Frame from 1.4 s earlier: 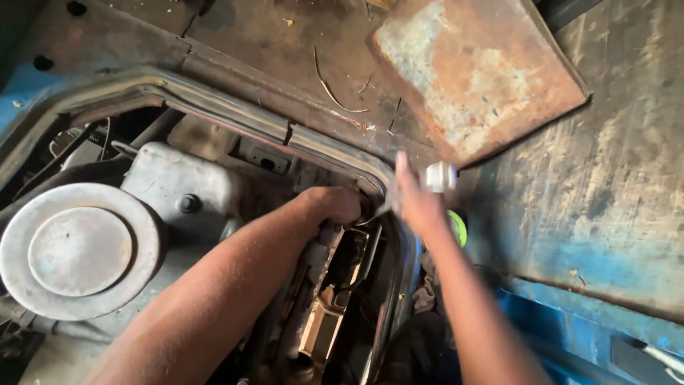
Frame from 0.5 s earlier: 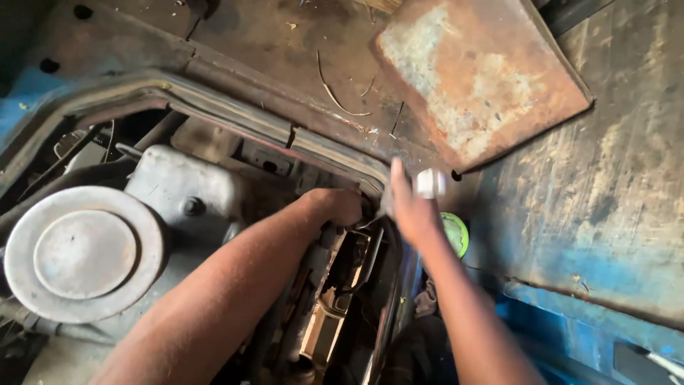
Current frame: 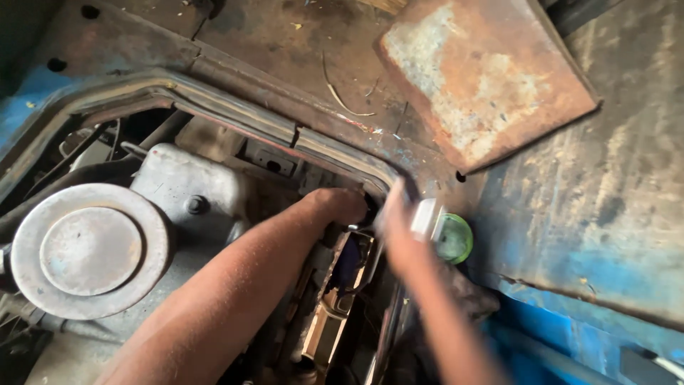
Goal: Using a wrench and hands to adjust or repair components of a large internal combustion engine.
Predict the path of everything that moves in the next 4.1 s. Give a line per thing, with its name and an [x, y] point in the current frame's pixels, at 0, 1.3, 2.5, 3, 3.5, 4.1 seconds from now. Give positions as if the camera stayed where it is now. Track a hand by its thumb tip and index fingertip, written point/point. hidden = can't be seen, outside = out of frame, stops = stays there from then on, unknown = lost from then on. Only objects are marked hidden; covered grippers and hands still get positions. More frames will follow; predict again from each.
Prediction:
silver offset ring wrench: [393, 224] [400, 234] [355, 279] [402, 202] [377, 249] [403, 240]
left hand: [345, 222]/[345, 220] [345, 217]/[345, 216] [356, 216]/[355, 217] [356, 215]/[357, 216] [371, 167]/[361, 167] [356, 140]/[344, 152]
right hand: [390, 189]/[385, 220] [399, 207]/[390, 231] [347, 283]/[347, 284] [403, 167]/[401, 171] [369, 220]/[372, 251] [387, 216]/[387, 238]

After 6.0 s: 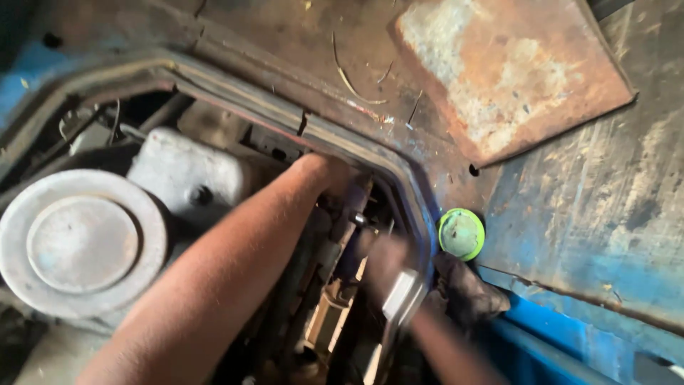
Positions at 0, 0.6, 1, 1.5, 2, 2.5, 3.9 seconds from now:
silver offset ring wrench: [381, 258] [374, 270] [356, 278] [364, 280] [398, 168] [371, 269] [351, 281]
left hand: [327, 200]/[337, 189] [331, 200]/[359, 183] [331, 201]/[338, 188] [333, 195]/[342, 184] [330, 199]/[342, 185] [332, 202]/[344, 187] [328, 203]/[367, 178]
right hand: [377, 231]/[374, 246] [357, 261]/[361, 265] [346, 289]/[347, 281] [345, 280]/[356, 284] [396, 134]/[393, 163] [357, 258]/[369, 268] [331, 293]/[340, 281]

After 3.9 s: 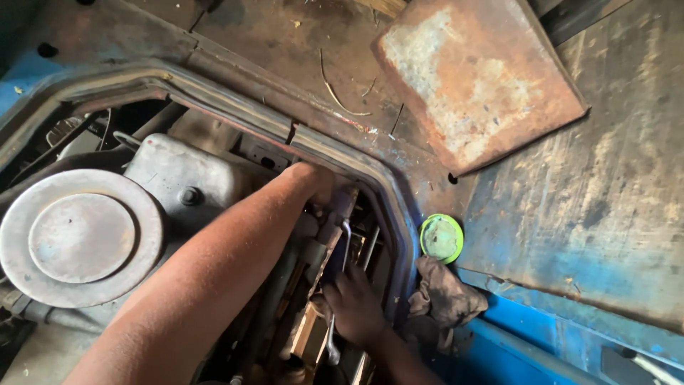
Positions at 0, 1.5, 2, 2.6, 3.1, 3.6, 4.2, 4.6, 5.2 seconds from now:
silver offset ring wrench: [339, 290] [394, 177] [336, 286] [393, 233] [390, 215] [389, 248] [381, 175] [363, 265] [343, 282]
left hand: [317, 211]/[356, 187] [320, 217]/[320, 197] [314, 215]/[354, 187] [318, 216]/[321, 198] [315, 215]/[338, 195] [316, 216]/[334, 197] [316, 214]/[319, 196] [316, 213]/[341, 192] [314, 216]/[354, 183]
right hand: [319, 302]/[328, 290] [388, 150]/[389, 181] [316, 295]/[327, 290] [378, 210]/[384, 238] [376, 189]/[376, 219] [376, 228]/[377, 248] [382, 146]/[381, 164] [345, 249]/[354, 258] [320, 283]/[332, 280]

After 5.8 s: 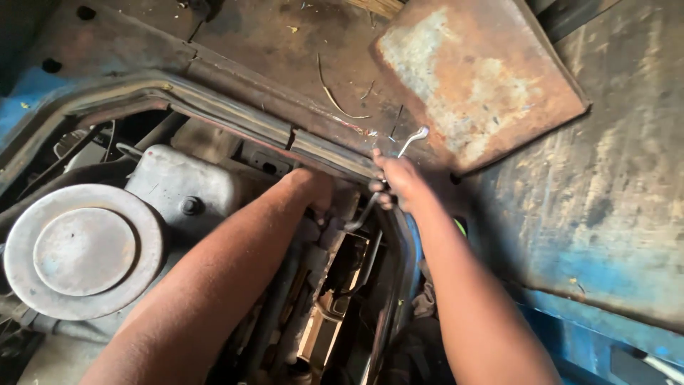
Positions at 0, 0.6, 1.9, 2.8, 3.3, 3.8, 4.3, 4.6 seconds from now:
silver offset ring wrench: [385, 181] [345, 293] [391, 215] [377, 208] [385, 175] [375, 213] [379, 186] [379, 189]
left hand: [317, 223]/[324, 199] [313, 226]/[358, 189] [354, 199]/[351, 203] [344, 214]/[344, 215] [355, 227]/[348, 220] [360, 225]/[359, 217] [347, 229]/[347, 222] [360, 220]/[360, 215]
right hand: [376, 153]/[382, 176] [325, 288]/[340, 292] [374, 188]/[374, 217] [369, 151]/[384, 175] [376, 128]/[393, 132] [350, 188]/[370, 182] [376, 113]/[397, 129] [382, 119]/[399, 139]

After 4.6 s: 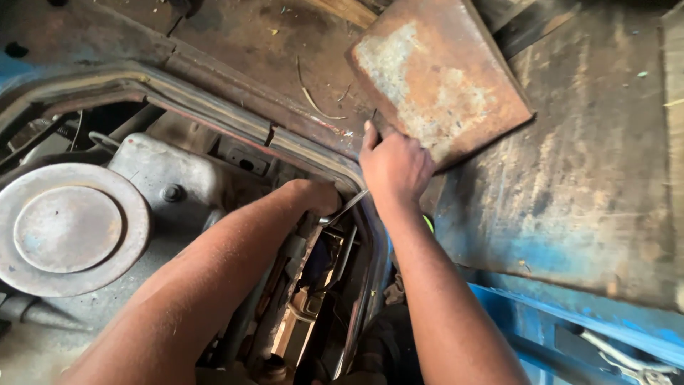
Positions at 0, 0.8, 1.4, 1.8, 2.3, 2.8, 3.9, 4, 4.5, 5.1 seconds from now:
silver offset ring wrench: [366, 190] [372, 175] [377, 205] [365, 237] [363, 201] [365, 196] [373, 176] [374, 168] [383, 203] [373, 218]
left hand: [342, 223]/[342, 218] [329, 239]/[321, 230] [327, 223]/[329, 223] [322, 222]/[322, 223] [321, 222]/[321, 220] [322, 230]/[321, 226] [308, 256]/[318, 248] [312, 242]/[323, 234] [316, 235]/[332, 230] [312, 220]/[314, 222]
right hand: [369, 124]/[384, 143] [387, 89]/[395, 114] [432, 149]/[410, 173] [404, 204]/[380, 216] [385, 156]/[385, 138] [391, 137]/[397, 131] [392, 119]/[395, 113] [390, 117]/[394, 115] [430, 149]/[410, 167] [399, 176]/[388, 172]

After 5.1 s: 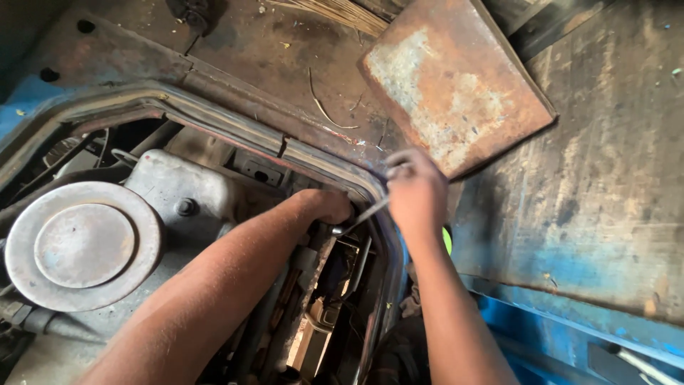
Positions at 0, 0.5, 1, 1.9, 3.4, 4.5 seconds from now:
silver offset ring wrench: [379, 204] [369, 201] [376, 179] [383, 173] [417, 197] [366, 243]
left hand: [326, 215]/[328, 217] [333, 219]/[332, 214] [330, 214]/[331, 210] [355, 221]/[351, 203] [319, 213]/[322, 198] [318, 211]/[326, 197]
right hand: [403, 164]/[393, 161] [386, 152]/[391, 152] [397, 126]/[402, 131] [394, 119]/[399, 113] [414, 227]/[411, 202] [345, 246]/[354, 237]

